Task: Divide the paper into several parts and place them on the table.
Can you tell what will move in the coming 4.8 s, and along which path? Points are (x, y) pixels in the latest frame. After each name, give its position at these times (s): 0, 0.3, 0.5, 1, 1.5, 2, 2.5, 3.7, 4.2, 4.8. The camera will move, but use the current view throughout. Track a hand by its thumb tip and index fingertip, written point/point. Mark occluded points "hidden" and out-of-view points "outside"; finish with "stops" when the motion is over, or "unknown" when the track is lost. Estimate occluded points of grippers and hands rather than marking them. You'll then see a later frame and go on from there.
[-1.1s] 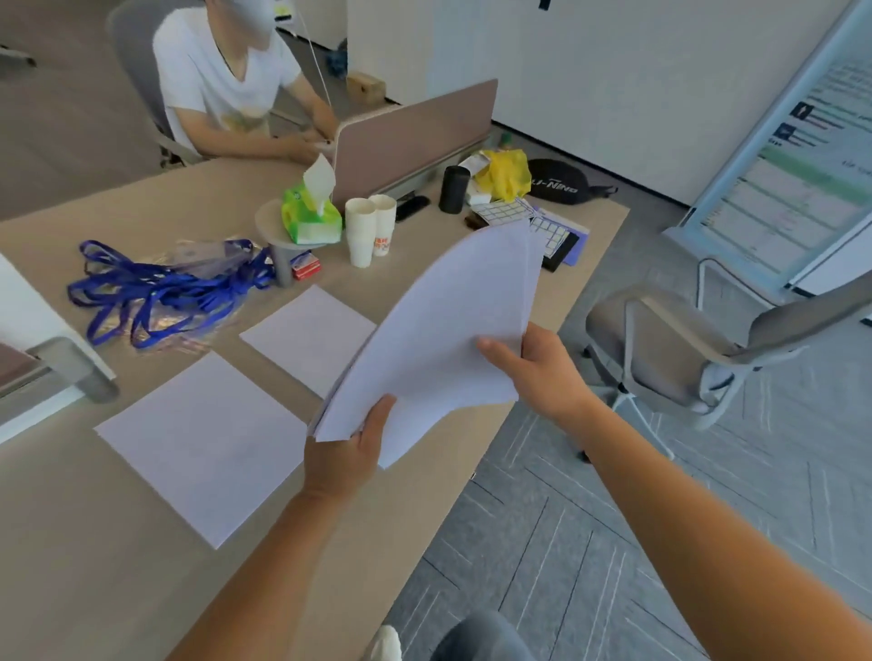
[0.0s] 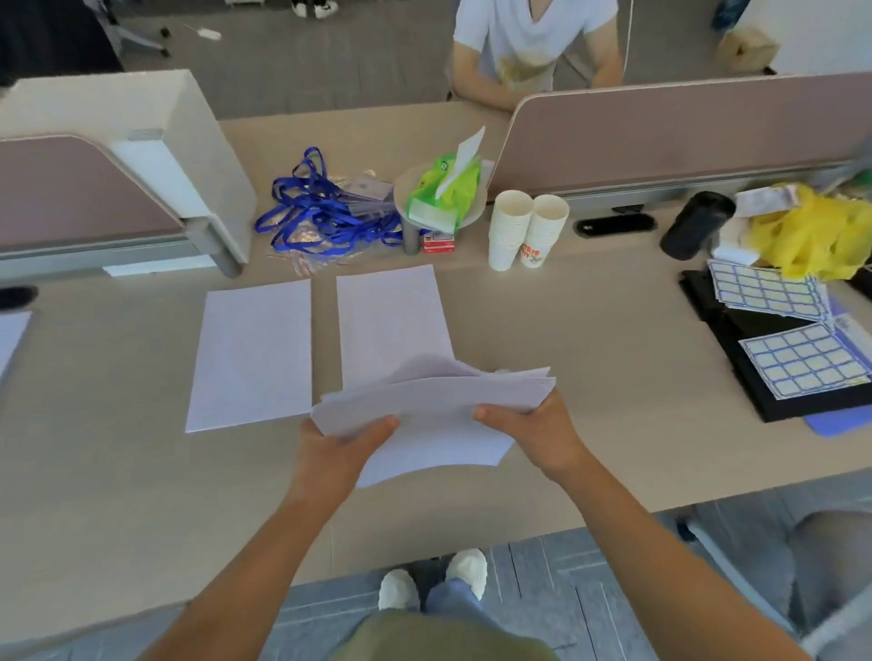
stack of white paper: (433, 420) (421, 439) (424, 437) (434, 441) (424, 450) (407, 446) (409, 423) (514, 341) (645, 335) (644, 299)
left hand: (395, 420)/(375, 401) (385, 443)/(372, 413) (386, 452)/(380, 425) (395, 436)/(398, 425) (391, 440)/(388, 428) (376, 440)/(374, 424) (365, 399)/(368, 404) (443, 255)/(447, 269) (568, 334)/(588, 351) (591, 307)/(605, 307)
right hand: (470, 416)/(480, 392) (472, 435)/(476, 414) (469, 426)/(471, 412) (473, 436)/(470, 419) (477, 434)/(472, 418) (470, 418)/(469, 380) (467, 386)/(467, 382) (602, 312)/(594, 327) (685, 307)/(680, 318) (662, 283)/(664, 287)

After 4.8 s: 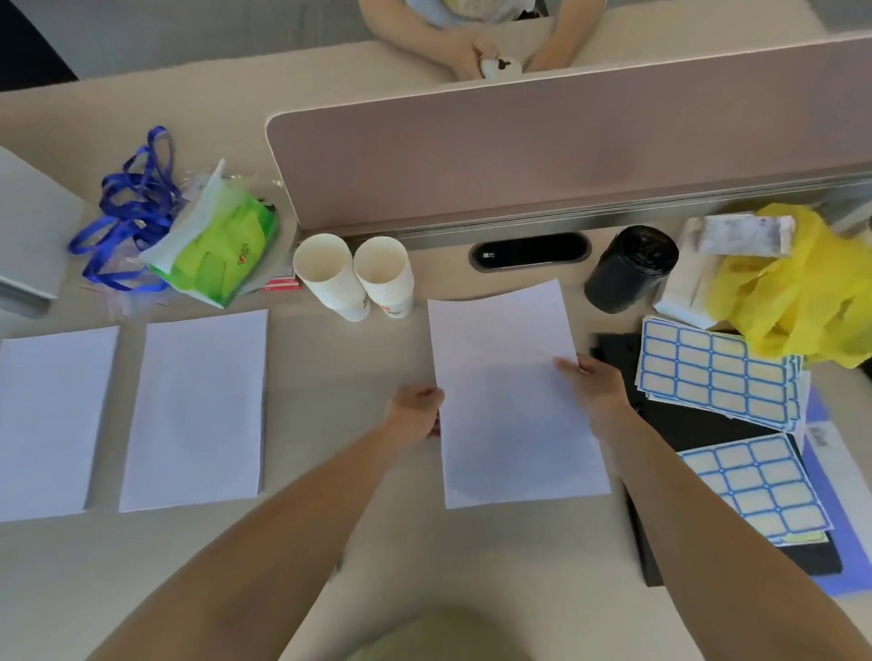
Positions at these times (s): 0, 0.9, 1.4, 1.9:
stack of white paper: (515, 393) (510, 370) stops
left hand: (438, 400)/(445, 410) (441, 389)/(459, 386) (437, 391)/(450, 387) (446, 379)/(455, 376)
right hand: (556, 361)/(554, 370) (555, 350)/(561, 340) stops

